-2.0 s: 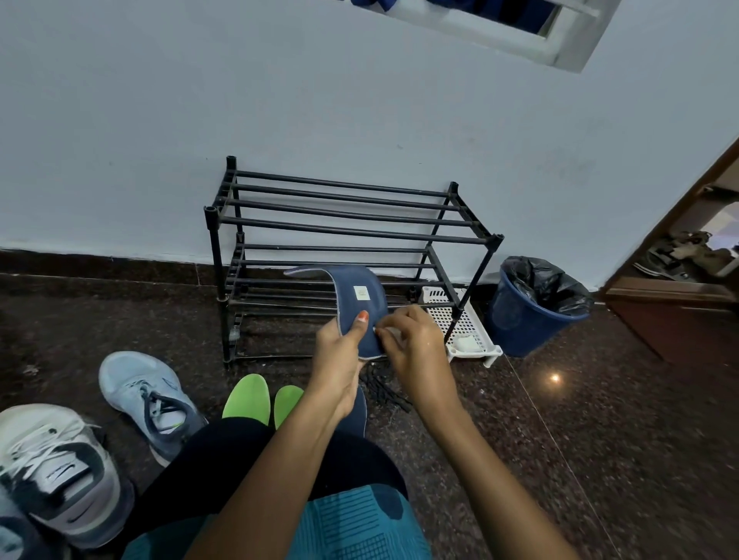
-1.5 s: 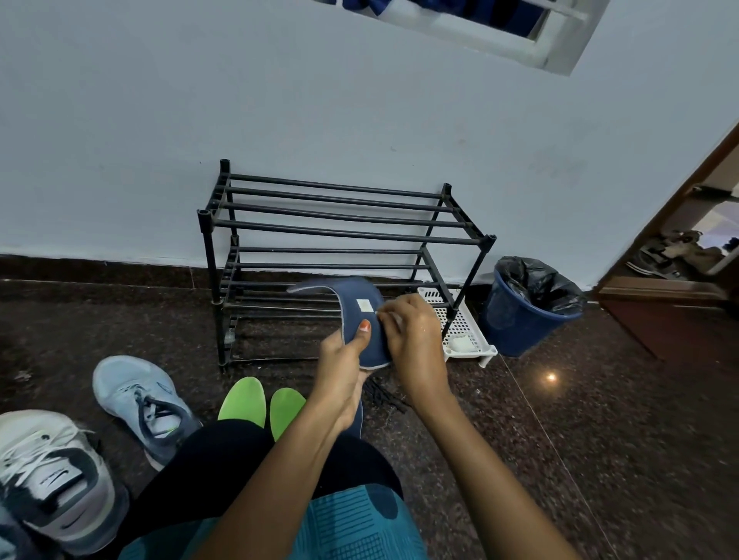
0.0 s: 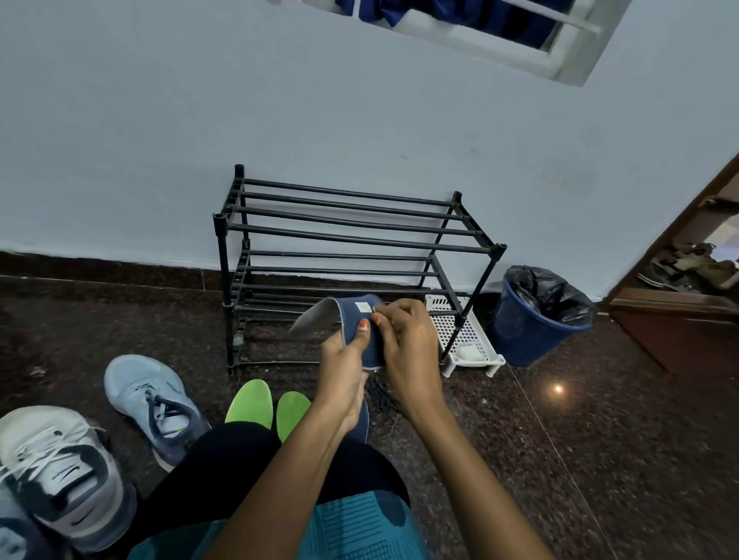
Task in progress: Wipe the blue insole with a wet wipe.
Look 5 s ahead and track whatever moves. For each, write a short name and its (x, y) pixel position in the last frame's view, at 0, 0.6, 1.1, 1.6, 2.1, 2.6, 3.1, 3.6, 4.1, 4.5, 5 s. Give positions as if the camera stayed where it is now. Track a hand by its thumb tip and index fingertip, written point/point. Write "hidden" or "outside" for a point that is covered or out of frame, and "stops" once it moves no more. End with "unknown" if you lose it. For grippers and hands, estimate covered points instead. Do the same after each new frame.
navy blue insole: (352, 312) (360, 312) (361, 299) (363, 298) (364, 305) (352, 323) (346, 321) (345, 309) (335, 301) (314, 302) (319, 295)
white wet wipe: hidden (386, 314) (386, 319) (380, 329) (388, 319) (382, 350) (378, 348) (377, 348) (376, 331) (404, 371) (367, 325)
left hand: (367, 320)/(379, 309) (375, 325)/(385, 313) (375, 326)/(386, 316) (376, 327)/(387, 317) (378, 322)/(387, 312) (372, 318)/(384, 314) (365, 320)/(375, 318) (370, 324)/(378, 324) (360, 320)/(367, 319) (342, 305)/(348, 301) (353, 304)/(361, 304)
right hand: (382, 313)/(375, 304) (402, 320)/(386, 305) (398, 319)/(389, 307) (393, 330)/(381, 317) (394, 321)/(384, 303) (391, 352)/(380, 336) (393, 347)/(375, 338) (395, 347)/(376, 336) (389, 331)/(375, 322) (410, 371)/(404, 360) (377, 320)/(370, 311)

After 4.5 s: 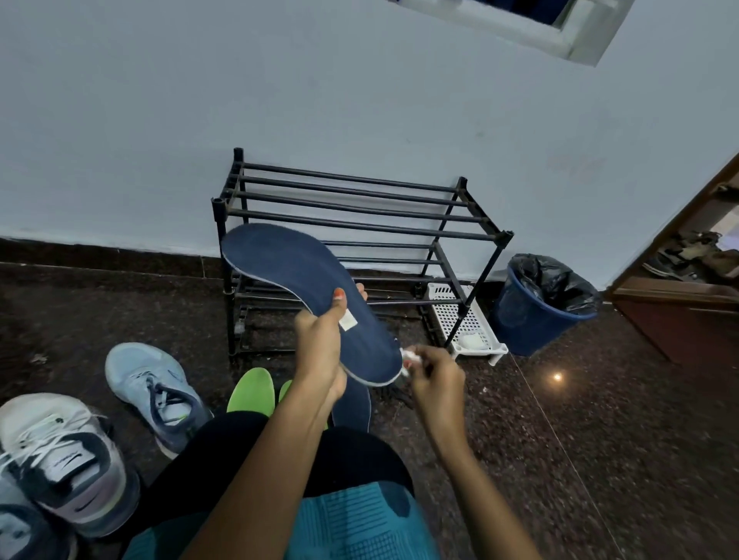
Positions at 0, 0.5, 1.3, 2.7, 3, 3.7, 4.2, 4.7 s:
navy blue insole: (318, 289) (322, 282) (313, 283) (330, 296) (346, 301) (358, 295) (374, 303) (431, 314)
white wet wipe: (409, 360) (372, 313) (364, 327) (387, 340) (393, 330) (378, 332) (426, 327) (469, 345)
left hand: (346, 292)/(353, 289) (357, 291)/(366, 291) (355, 300)/(364, 300) (360, 303)/(369, 303) (370, 304)/(378, 304) (357, 289)/(395, 314) (367, 285)/(399, 298) (417, 297)/(416, 290)
right hand: (415, 360)/(409, 349) (382, 308)/(375, 298) (376, 323)/(363, 314) (394, 338)/(382, 326) (395, 326)/(390, 315) (382, 337)/(369, 325) (424, 317)/(406, 306) (437, 340)/(445, 329)

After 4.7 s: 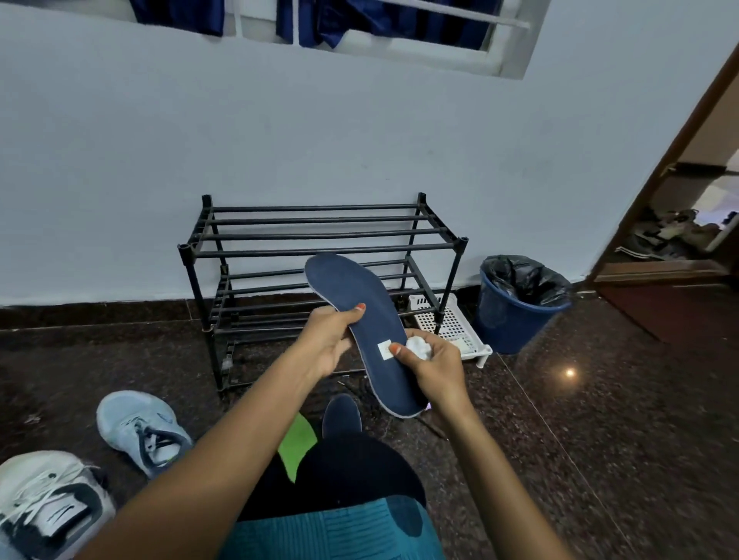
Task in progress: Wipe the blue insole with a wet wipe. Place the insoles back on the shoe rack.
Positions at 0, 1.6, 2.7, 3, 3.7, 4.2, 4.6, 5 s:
navy blue insole: (369, 323) (388, 452) hidden hidden (388, 443) stops
white wet wipe: (418, 348) hidden (538, 278) hidden hidden hidden hidden hidden
lime green insole: (245, 427) (245, 427) (245, 427) (245, 427) (245, 427) (245, 427) (241, 462) (245, 476)
lime green insole: (297, 443) (297, 443) (297, 443) (297, 443) (297, 443) (297, 443) (299, 465) (299, 471)
left hand: (365, 310)/(366, 303) (373, 429)/(367, 422) (353, 385)/(363, 390) (415, 393)/(419, 393) (367, 383)/(371, 381) (268, 467)/(272, 469) (254, 516)/(221, 521) (244, 530)/(229, 527)
right hand: (388, 347)/(395, 336) (409, 475)/(403, 471) (545, 281)/(557, 274) (543, 294)/(546, 291) (422, 336)/(421, 333) (327, 439)/(325, 442) (303, 486)/(318, 470) (307, 495)/(320, 481)

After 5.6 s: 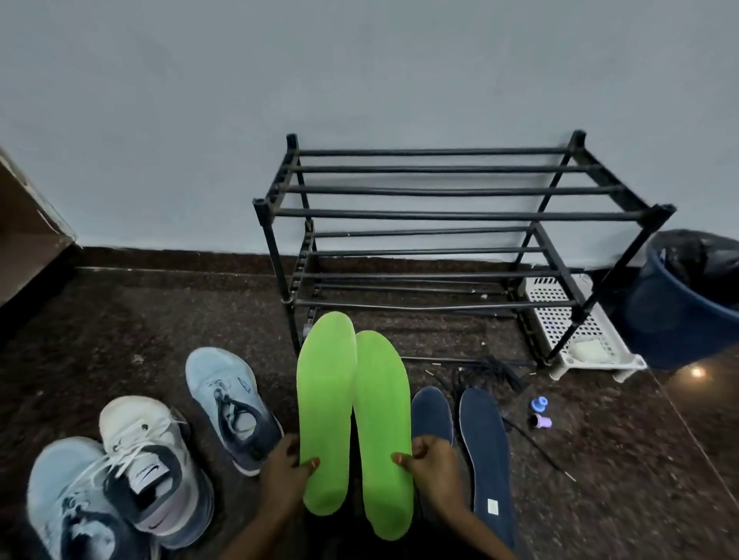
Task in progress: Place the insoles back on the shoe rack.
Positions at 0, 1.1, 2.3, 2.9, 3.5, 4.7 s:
navy blue insole: (488, 468) (488, 468) (488, 468) (484, 477) (480, 479) (501, 283)
navy blue insole: (433, 427) (433, 427) (433, 427) (437, 465) (440, 456) (460, 275)
lime green insole: (326, 410) (342, 266) stops
lime green insole: (385, 430) (391, 263) (382, 260) stops
left hand: (312, 471)/(312, 450) (334, 289)/(327, 282) (368, 364)/(373, 359) (429, 467)/(419, 472) (426, 460)/(425, 450) (443, 275)/(441, 269)
right hand: (394, 459)/(411, 467) (397, 274)/(407, 281) (476, 378)/(474, 376) (480, 487)/(510, 482) (490, 478)/(494, 482) (536, 277)/(523, 269)

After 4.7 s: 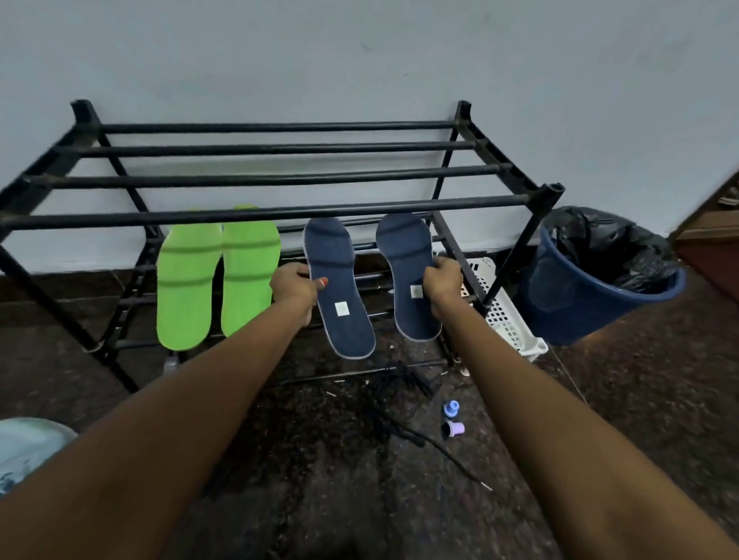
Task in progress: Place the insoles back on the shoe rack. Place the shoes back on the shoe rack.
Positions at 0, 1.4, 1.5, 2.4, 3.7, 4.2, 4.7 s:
navy blue insole: (409, 275) (404, 251) stops
navy blue insole: (337, 286) (317, 288) stops
light blue sneaker: (29, 450) (29, 450) (29, 450) (12, 512) outside outside (174, 87)
light blue sneaker: hidden outside outside outside outside outside (127, 137)
left hand: (325, 283)/(319, 277) (144, 411)/(150, 389) (52, 472)/(71, 439) outside outside unknown
right hand: (430, 275)/(417, 267) (239, 347)/(234, 348) (164, 385)/(167, 386) outside/(17, 553) outside outside (173, 149)/(177, 117)

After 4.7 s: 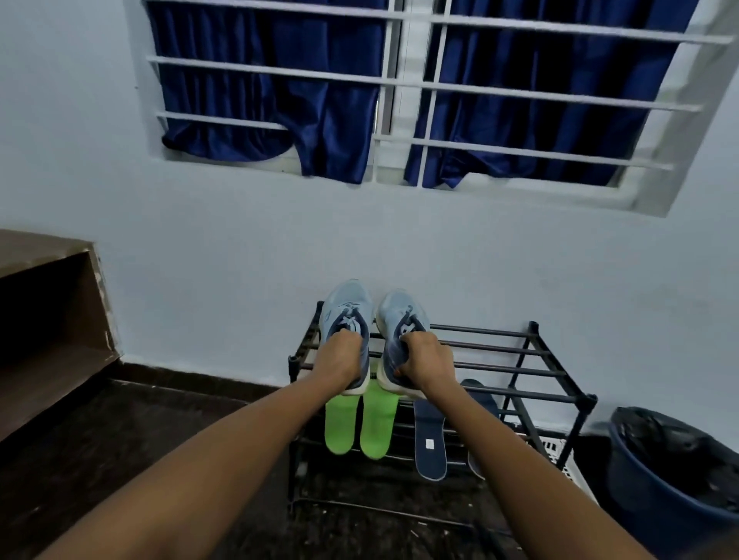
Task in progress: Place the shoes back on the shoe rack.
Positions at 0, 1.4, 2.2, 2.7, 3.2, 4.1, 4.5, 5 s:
light blue sneaker: (403, 337) (392, 324) (389, 338) stops
white Nike sneaker: outside outside outside outside outside (169, 482) (224, 381) (378, 312)
white Nike sneaker: outside outside outside outside outside (0, 557) (81, 421) (262, 311)
left hand: (355, 362)/(353, 358) (340, 348)/(345, 319) outside/(49, 558) outside outside outside (100, 467)/(115, 444) (285, 342)/(286, 333)
right hand: (402, 362)/(403, 349) (385, 382)/(383, 354) (139, 535)/(136, 513) outside outside (159, 535)/(170, 511) (208, 409)/(223, 393) (372, 326)/(382, 318)

